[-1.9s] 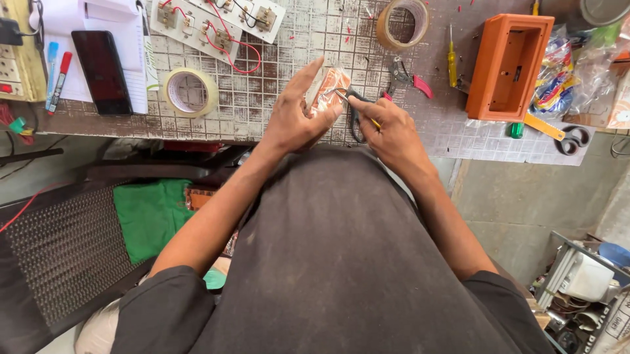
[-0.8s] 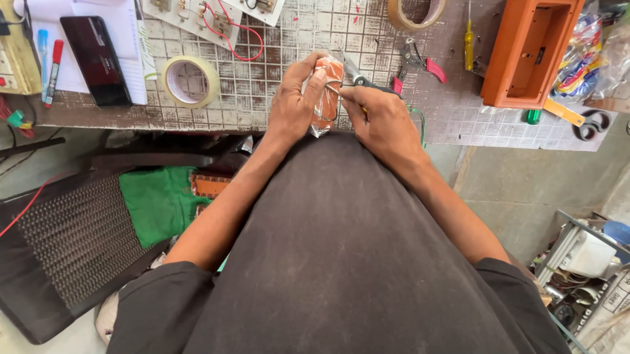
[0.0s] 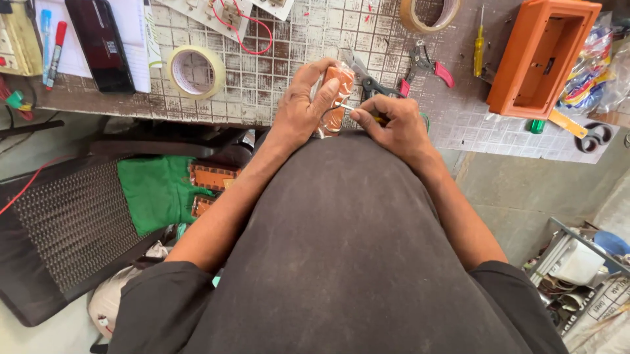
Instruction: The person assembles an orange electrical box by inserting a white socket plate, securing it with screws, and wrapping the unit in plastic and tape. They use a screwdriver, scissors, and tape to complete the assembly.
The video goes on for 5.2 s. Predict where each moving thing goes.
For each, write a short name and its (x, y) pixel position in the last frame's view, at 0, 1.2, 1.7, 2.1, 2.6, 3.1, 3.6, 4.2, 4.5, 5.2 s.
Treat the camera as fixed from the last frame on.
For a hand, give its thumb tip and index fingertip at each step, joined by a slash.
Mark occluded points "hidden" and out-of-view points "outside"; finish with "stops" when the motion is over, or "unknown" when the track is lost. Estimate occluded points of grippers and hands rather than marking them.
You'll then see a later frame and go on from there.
plastic-wrapped orange box: (335, 98) (328, 104) (240, 129) (187, 199) (206, 215) (211, 232) hidden hidden hidden hidden
green and yellow screwdriver: (378, 118) (384, 113) (279, 168) (302, 177) (344, 187) (404, 111) (528, 49) (548, 79) stops
pale yellow tape roll: (195, 72) (195, 72) (195, 72) (195, 72) (195, 72) (195, 72) (302, 80) (309, 44) stops
orange electrical box: (545, 59) (545, 59) (545, 59) (545, 59) (545, 59) (545, 59) (545, 59) (599, 43) (447, 68) (572, 71)
white socket plate with red wires: (209, 10) (209, 10) (209, 10) (209, 10) (209, 10) (209, 10) (209, 10) (209, 10) (338, 1) (455, 78)
left hand: (334, 84)/(334, 65) (337, 86)/(330, 50) (284, 145)/(251, 105) (204, 193)/(201, 200) (208, 219)/(201, 221) (226, 164)/(217, 161) (328, 90)/(301, 58) (335, 37)/outside (391, 58)/(397, 43) (522, 94)/(515, 87)
right hand: (356, 117)/(363, 117) (358, 110)/(360, 107) (247, 146)/(250, 141) (297, 175)/(293, 154) (349, 182)/(346, 169) (404, 114)/(406, 101) (520, 55)/(534, 37) (551, 90)/(564, 93) (431, 108)/(445, 95) (456, 88)/(487, 44)

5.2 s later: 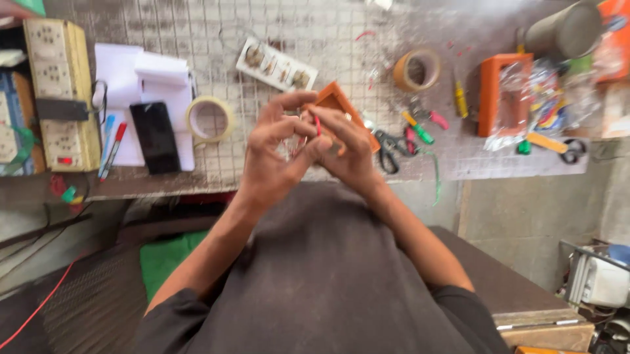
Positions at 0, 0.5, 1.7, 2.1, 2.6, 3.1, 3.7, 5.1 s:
orange electrical box: (342, 113) (342, 113) (342, 113) (343, 130) (343, 123) (331, 118) (319, 129) (298, 138)
white socket plate with red wires: (303, 136) (337, 132) (404, 142) (386, 207) (356, 180) (350, 160) (342, 138) (308, 135)
left hand: (323, 143)/(316, 138) (369, 141)/(359, 121) (379, 181)/(390, 158) (324, 113)/(306, 100) (328, 129)/(319, 99) (303, 101)/(305, 116) (272, 105)/(277, 114) (297, 131)/(280, 104)
right hand: (307, 143)/(315, 109) (361, 135)/(362, 131) (458, 116)/(446, 117) (380, 146)/(380, 144) (347, 131)/(348, 129) (334, 130)/(335, 119) (355, 158)/(357, 146) (318, 170)/(328, 139)

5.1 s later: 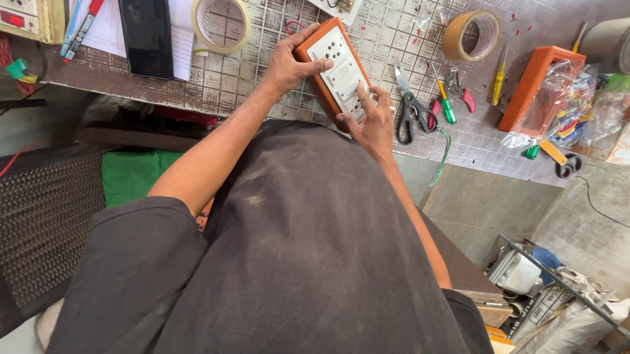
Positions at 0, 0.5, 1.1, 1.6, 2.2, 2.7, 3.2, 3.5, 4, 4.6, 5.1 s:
orange electrical box: (332, 75) (337, 67) (338, 65) (356, 76) (329, 101) (339, 84) (312, 65) stops
white socket plate with red wires: (340, 74) (340, 67) (338, 65) (357, 78) (323, 112) (340, 87) (315, 68) stops
clear plastic bag: (607, 118) (607, 118) (607, 118) (607, 118) (607, 118) (607, 118) (607, 118) (607, 118) (607, 118) (535, 71) (431, 58)
left hand: (331, 66)/(317, 25) (321, 55)/(312, 17) (345, 47)/(331, 23) (366, 76)/(349, 32) (328, 123)/(367, 77) (350, 91)/(358, 56) (348, 112)/(369, 50) (354, 106)/(361, 49) (397, 93)/(389, 49) (477, 60)/(467, 35) (467, 52)/(450, 52)
right hand: (338, 117)/(360, 85) (382, 106)/(387, 91) (363, 119)/(368, 97) (371, 125)/(365, 101) (395, 97)/(393, 89) (404, 130)/(439, 109) (463, 111)/(494, 107) (500, 133)/(535, 117) (581, 120)/(616, 122) (589, 112)/(593, 106) (434, 69)/(422, 73)

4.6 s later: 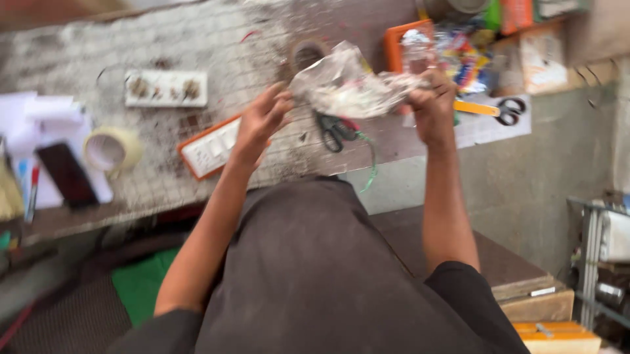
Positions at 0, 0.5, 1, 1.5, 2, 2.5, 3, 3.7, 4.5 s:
black-handled scissors: (331, 128) (331, 128) (331, 128) (331, 128) (331, 128) (331, 128) (309, 130) (305, 143) (302, 138)
clear plastic bag: (349, 87) (270, 115) (272, 122) (266, 124) (350, 88) (360, 77) stops
small clear screw packet: hidden (213, 135) (214, 140) (208, 138) (265, 88) (292, 118) (241, 104) (234, 112) (259, 128)
left hand: (281, 108)/(282, 88) (234, 121)/(232, 123) (241, 132)/(225, 138) (232, 132)/(225, 131) (273, 96)/(265, 84) (296, 120)/(288, 115) (235, 110)/(237, 106) (236, 112)/(228, 97) (262, 130)/(257, 122)
right hand: (417, 95)/(415, 89) (303, 113)/(298, 119) (321, 112)/(305, 124) (296, 137)/(291, 119) (391, 116)/(389, 115) (338, 153)/(341, 143) (311, 158)/(312, 129) (296, 172)/(292, 137) (295, 155)/(301, 131)

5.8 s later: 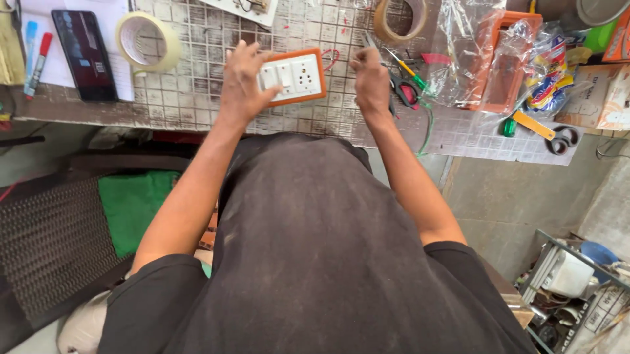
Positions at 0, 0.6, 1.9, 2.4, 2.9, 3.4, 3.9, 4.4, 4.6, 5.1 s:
orange electrical box: (281, 79) (291, 86) (276, 82) stops
left hand: (277, 91)/(267, 54) (279, 109)/(268, 69) (282, 107)/(299, 71) (284, 106)/(300, 71) (283, 104)/(294, 70) (282, 108)/(298, 67) (282, 109)/(298, 69) (285, 106)/(301, 67) (287, 108)/(301, 72) (291, 123)/(297, 75)
right hand: (356, 61)/(359, 54) (307, 64)/(308, 55) (297, 60)/(303, 58) (300, 57)/(310, 61) (306, 59)/(310, 63) (305, 57)/(310, 61) (303, 56)/(312, 63) (306, 55)/(314, 60) (310, 58)/(313, 64) (370, 58)/(370, 65)

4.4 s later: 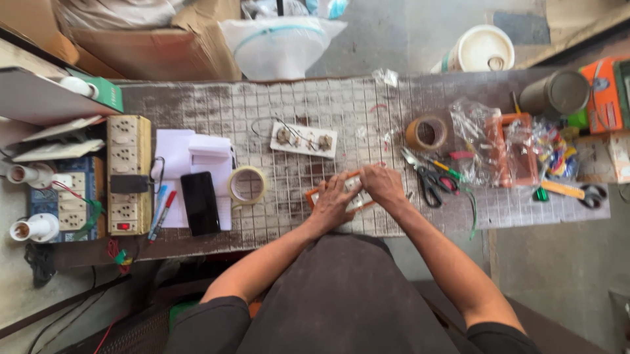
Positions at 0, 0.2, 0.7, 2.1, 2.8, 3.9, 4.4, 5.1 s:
green and yellow screwdriver: (444, 168) (444, 168) (444, 168) (400, 208) stops
orange electrical box: (341, 195) (341, 195) (341, 195) (352, 190) (353, 190) (350, 181) (350, 189) (352, 189)
white socket plate with red wires: (342, 196) (342, 196) (342, 196) (354, 199) (356, 199) hidden (361, 189) (363, 187)
left hand: (351, 214)/(363, 182) (353, 215)/(362, 185) (360, 226)/(361, 188) (369, 186)/(353, 160) (369, 187)/(353, 161) (367, 183)/(353, 159) (369, 185)/(355, 162) (370, 185)/(357, 165)
right hand: (363, 173)/(369, 176) (365, 175)/(368, 178) (411, 167)/(411, 171) (401, 215)/(407, 207) (403, 207)/(407, 206) (400, 206)/(407, 208) (396, 209)/(406, 205) (395, 212)/(406, 210)

